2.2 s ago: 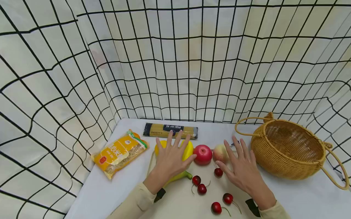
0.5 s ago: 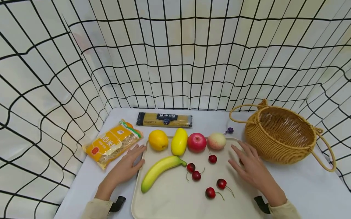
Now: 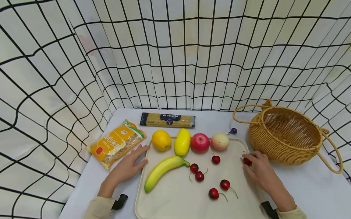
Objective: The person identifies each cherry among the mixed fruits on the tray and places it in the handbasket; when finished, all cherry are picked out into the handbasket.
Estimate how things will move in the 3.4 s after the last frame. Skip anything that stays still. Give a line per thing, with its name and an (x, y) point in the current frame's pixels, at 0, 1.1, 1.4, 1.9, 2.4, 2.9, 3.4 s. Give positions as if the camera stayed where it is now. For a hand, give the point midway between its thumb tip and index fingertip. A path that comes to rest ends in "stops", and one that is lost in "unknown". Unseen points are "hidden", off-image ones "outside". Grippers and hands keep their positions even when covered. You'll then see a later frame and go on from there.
dark red cherry: (247, 162) (244, 162) (243, 159) (246, 145) (254, 131) (267, 119) (276, 118)
right hand: (235, 161) (234, 161) (234, 159) (237, 147) (245, 133) (257, 120) (267, 119)

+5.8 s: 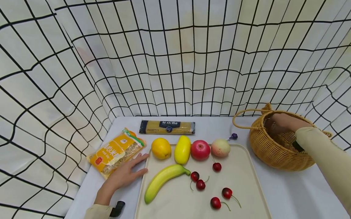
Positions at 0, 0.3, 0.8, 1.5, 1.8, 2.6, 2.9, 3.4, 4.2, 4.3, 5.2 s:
red cherry with green stem: (227, 193) (227, 193) (227, 193) (227, 193) (227, 193) (225, 192) (225, 192) (225, 192) (226, 185) (227, 182) (234, 157)
right hand: (261, 132) (261, 131) (264, 123) (250, 138) (236, 158) (216, 192) (216, 193) (216, 193) (218, 187) (218, 184) (225, 158)

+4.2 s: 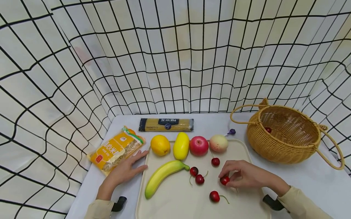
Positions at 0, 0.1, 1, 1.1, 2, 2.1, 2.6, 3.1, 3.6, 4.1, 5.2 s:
red cherry with green stem: (224, 179) (225, 177) (232, 152) (233, 150) (255, 114) (259, 111) (269, 112) (268, 120) hidden hidden (276, 131)
right hand: (216, 181) (216, 179) (222, 153) (223, 150) (247, 115) (249, 112) (259, 113) (258, 120) (266, 128) (262, 131) (264, 125)

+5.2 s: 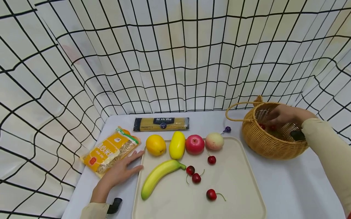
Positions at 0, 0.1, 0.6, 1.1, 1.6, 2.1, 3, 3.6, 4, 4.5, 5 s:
dark red cherry: (212, 160) (212, 160) (212, 160) (212, 160) (212, 160) (212, 160) (210, 161) (211, 161) (210, 161) (210, 155) (211, 143)
right hand: (259, 122) (262, 121) (258, 117) (257, 109) (237, 133) (211, 157) (201, 163) (202, 163) (202, 163) (201, 157) (202, 145)

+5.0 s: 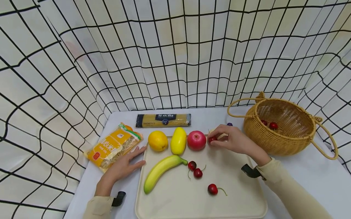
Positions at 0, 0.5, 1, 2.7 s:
dark red cherry: (212, 139) (217, 126) (225, 115) (265, 101)
right hand: (203, 141) (208, 128) (216, 116) (256, 102)

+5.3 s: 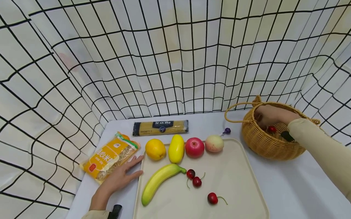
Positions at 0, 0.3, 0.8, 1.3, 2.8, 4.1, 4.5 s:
red cherry with green stem: (212, 198) (212, 198) (212, 198) (212, 198) (213, 194) (207, 189) (205, 178)
right hand: (248, 123) (250, 118) (251, 108) (223, 126) (201, 198) (195, 192) (193, 180)

